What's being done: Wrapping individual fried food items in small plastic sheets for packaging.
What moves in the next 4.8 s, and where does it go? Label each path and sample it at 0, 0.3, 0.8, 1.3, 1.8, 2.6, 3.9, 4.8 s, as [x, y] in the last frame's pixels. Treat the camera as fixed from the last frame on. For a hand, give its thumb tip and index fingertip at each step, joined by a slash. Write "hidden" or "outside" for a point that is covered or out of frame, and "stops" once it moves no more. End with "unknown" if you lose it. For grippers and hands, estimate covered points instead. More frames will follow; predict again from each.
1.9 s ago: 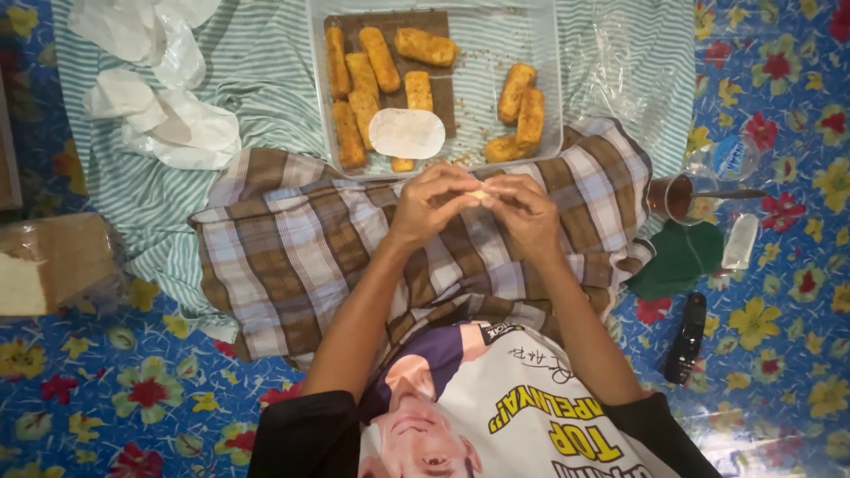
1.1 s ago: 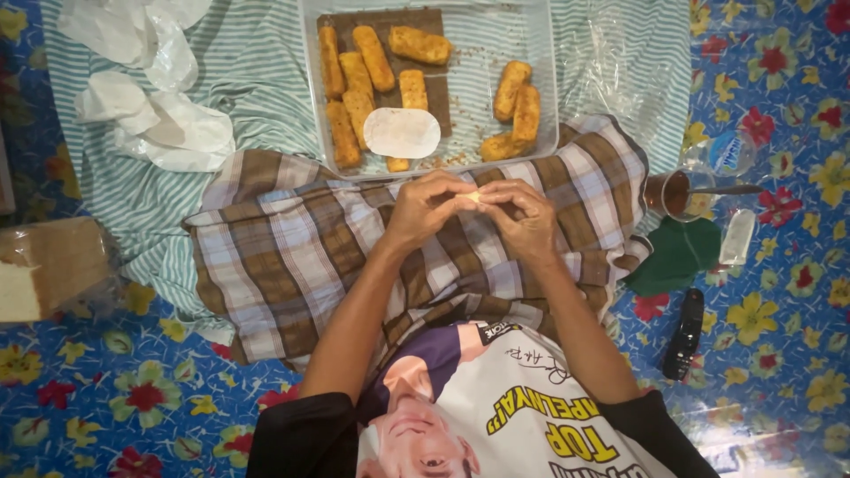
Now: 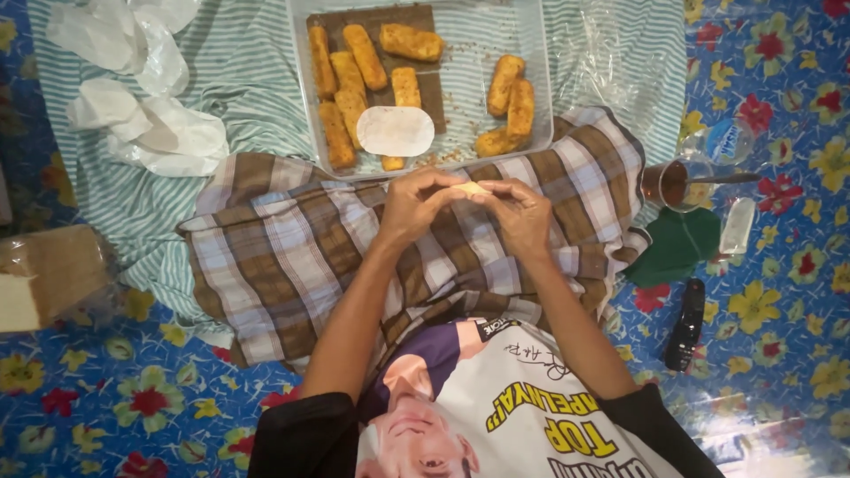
small pale piece of bread: [470, 190] [481, 190] [697, 176] [683, 174] [704, 174] [738, 175] hidden hidden
left hand: [465, 192]/[462, 182] [476, 205]/[468, 166] [457, 183]/[453, 158] [460, 183]/[458, 161] [461, 182]/[460, 161] [455, 180]/[455, 161] [446, 182]/[447, 166] [448, 179]/[448, 167]
right hand: [473, 197]/[482, 186] [488, 194]/[495, 180] [699, 181]/[719, 182] [687, 172]/[692, 163] [701, 172]/[724, 137] [741, 192]/[737, 192] outside [484, 202]/[481, 193]

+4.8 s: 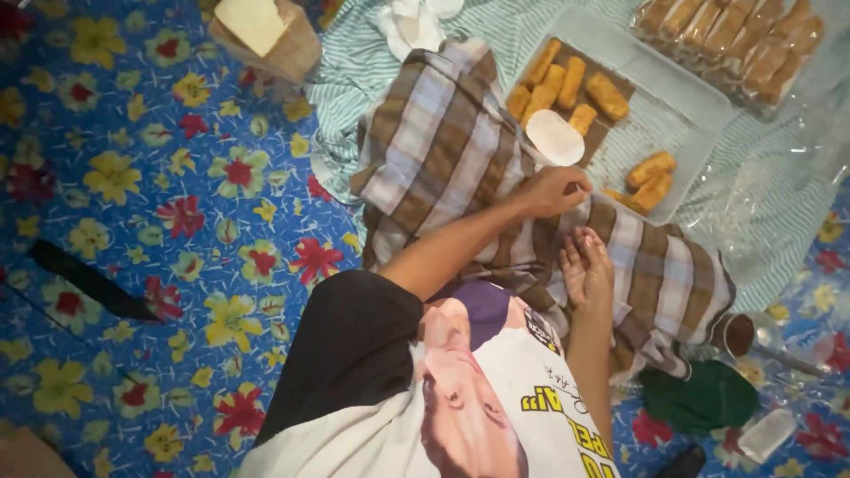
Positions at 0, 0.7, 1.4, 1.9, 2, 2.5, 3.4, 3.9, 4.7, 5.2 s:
white oval paper liner: [555, 137] [555, 137] [581, 134] [570, 140] [571, 140] [610, 158] [576, 144] [577, 118] [572, 114] [578, 125]
golden breaded fried roll: [607, 96] [607, 96] [607, 96] [607, 96] [607, 96] [607, 96] [607, 96] [624, 87] [628, 91] [605, 121]
left hand: [581, 198]/[587, 191] [543, 154]/[543, 151] [577, 123]/[585, 110] [565, 113]/[570, 106] [565, 111]/[571, 105] [591, 155]/[592, 152] [574, 125]/[579, 124] [559, 93]/[572, 94] [553, 90]/[569, 90] [550, 105]/[563, 105]
right hand: [588, 239]/[590, 232] [589, 243]/[590, 233] [644, 206]/[628, 185] [661, 209]/[631, 177] [664, 210]/[632, 177] [650, 207]/[626, 178] [622, 129]/[640, 112] [625, 97]/[638, 68] [621, 94]/[636, 63] [598, 110]/[626, 74]

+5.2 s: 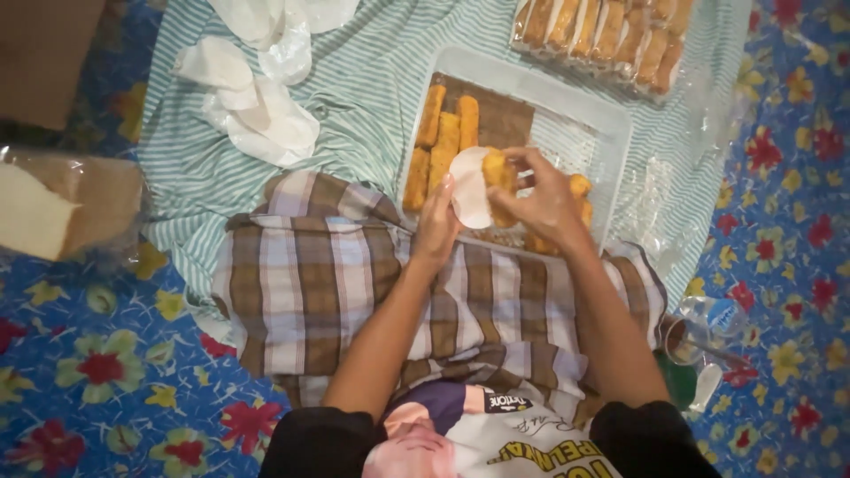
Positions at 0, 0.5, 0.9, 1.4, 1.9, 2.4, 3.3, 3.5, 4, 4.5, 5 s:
white oval paper liner: [474, 187] [469, 190] [469, 198] [482, 218] [488, 219] [480, 191] [474, 160] [476, 159] [474, 165] [467, 170] [467, 170]
golden breaded fried roll: [499, 183] [482, 184] [476, 198] [482, 218] [487, 224] [481, 195] [472, 163] [473, 163] [473, 169] stops
left hand: [442, 183]/[453, 175] [452, 187]/[465, 176] [475, 208]/[471, 186] [489, 230]/[481, 203] [477, 255]/[482, 207] [469, 220]/[479, 187] [460, 185]/[471, 161] [465, 185]/[474, 162] [479, 179]/[467, 173] [577, 290]/[601, 243] [522, 162]/[563, 148]
right hand: [492, 192]/[507, 150] [472, 202]/[489, 165] [480, 187]/[494, 166] [520, 209]/[502, 207] [517, 226]/[496, 225] [521, 244]/[499, 234] [522, 261]/[506, 240] [522, 259]/[505, 239] [528, 261]/[507, 241] [565, 211]/[534, 202] [548, 203]/[572, 151]

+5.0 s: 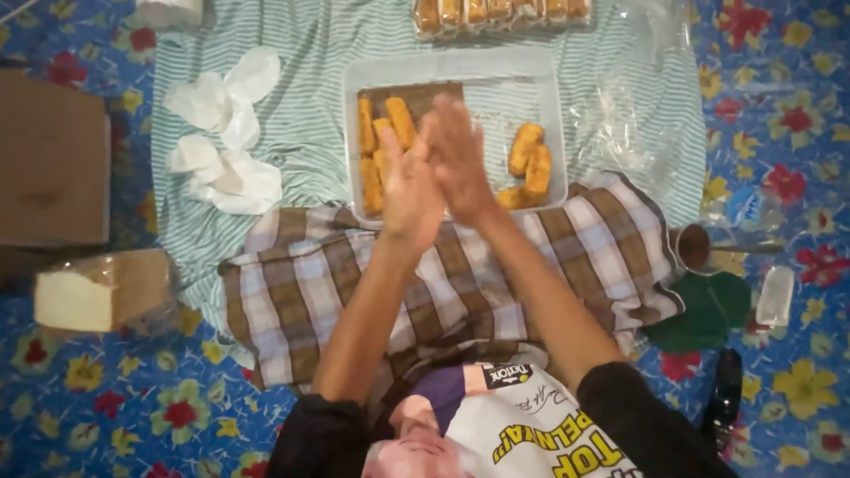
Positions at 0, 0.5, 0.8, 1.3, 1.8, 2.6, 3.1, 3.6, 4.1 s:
small clear plastic bag: hidden hidden hidden hidden hidden [603, 171] [492, 221] [482, 240] [488, 237]
left hand: [381, 135]/[437, 108] [428, 130]/[395, 93] [403, 112]/[467, 92] [498, 174]/[492, 133] [498, 200]/[503, 190] [477, 224]/[477, 204] [472, 231]/[458, 198] [469, 223]/[470, 219] [471, 219]/[476, 220]
right hand: [434, 162]/[433, 108] [551, 121]/[476, 86] [438, 177]/[433, 112] [545, 161]/[561, 130] [606, 155]/[639, 141] [621, 192]/[628, 155] [526, 231]/[522, 205] [512, 222]/[508, 208] [516, 215]/[514, 214]

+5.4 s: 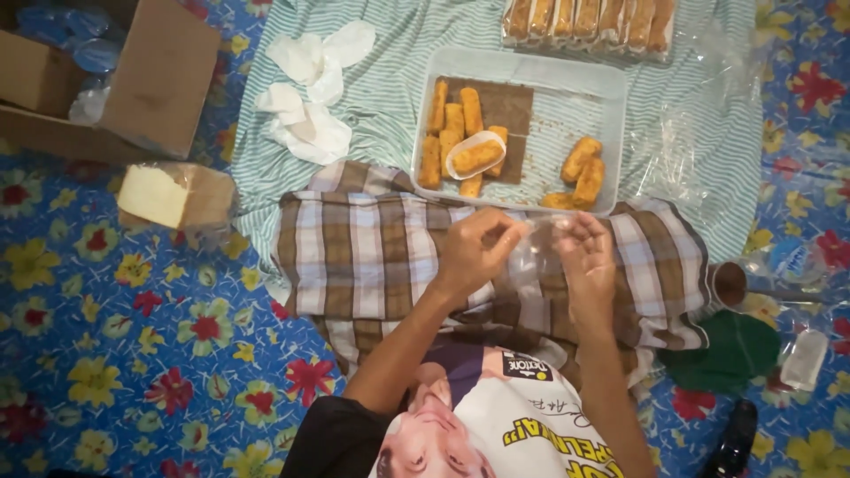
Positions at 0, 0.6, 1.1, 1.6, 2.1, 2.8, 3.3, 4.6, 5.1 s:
small clear plastic bag: [534, 248] [556, 222] [572, 219] [563, 224] [570, 228] [562, 235] [549, 224] [512, 232] [510, 247]
left hand: [525, 231]/[518, 232] [586, 264]/[581, 234] [517, 242]/[502, 209] [513, 234]/[507, 236] [515, 242]/[510, 239] [519, 244]/[513, 252] [518, 248]/[488, 263] [512, 241]/[485, 264] [514, 232]/[500, 266]
right hand: [562, 240]/[583, 214] [530, 248]/[560, 205] [611, 213]/[598, 183] [569, 223]/[573, 192] [554, 230]/[576, 197] [538, 239]/[556, 218] [537, 237]/[548, 224] [495, 267]/[509, 250] [502, 257]/[513, 242]

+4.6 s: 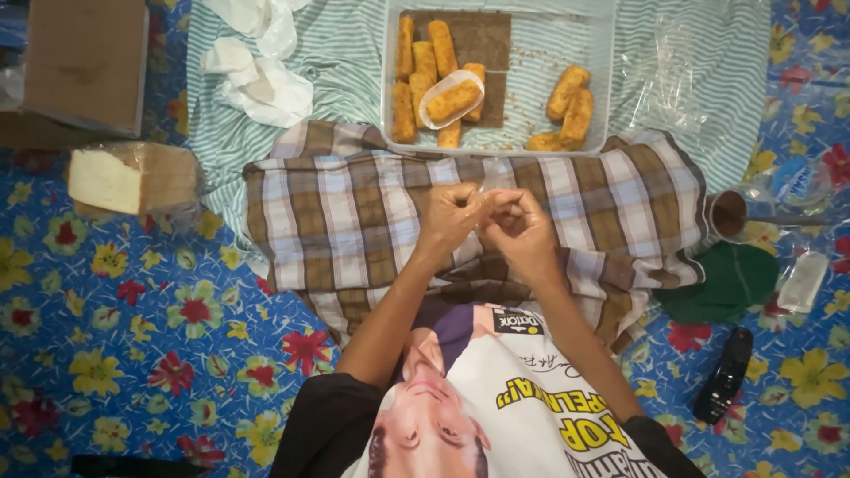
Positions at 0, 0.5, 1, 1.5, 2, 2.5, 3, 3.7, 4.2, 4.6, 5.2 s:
white oval paper liner: [452, 100] [452, 100] [452, 100] [452, 100] [452, 100] [452, 100] [452, 100] [452, 100] [452, 100] [468, 89] [474, 87]
golden breaded fried roll: [453, 101] [453, 101] [453, 101] [453, 101] [453, 101] [453, 101] [453, 101] [453, 101] [453, 101] [468, 94] [472, 93]
small clear plastic bag: [498, 183] [497, 200] [501, 192] [504, 198] [533, 185] [549, 188] [560, 175] [560, 174] [559, 181] [581, 163] [586, 161]
left hand: [498, 194]/[471, 222] [499, 185]/[486, 223] [491, 183]/[489, 173] [487, 208]/[496, 209] [483, 201]/[497, 165] [493, 220]/[512, 211] [500, 225]/[515, 218] [504, 199]/[519, 190] [495, 170]/[500, 146] [470, 134]/[448, 74] [464, 120]/[453, 82]
right hand: [483, 223]/[496, 203] [489, 212]/[500, 194] [516, 200]/[526, 178] [511, 208]/[518, 177] [464, 257]/[478, 254] [580, 171]/[568, 142] [576, 170]/[553, 147] [593, 167]/[567, 150] [599, 160]/[575, 145] [618, 146]/[594, 131] [620, 142]/[596, 126]

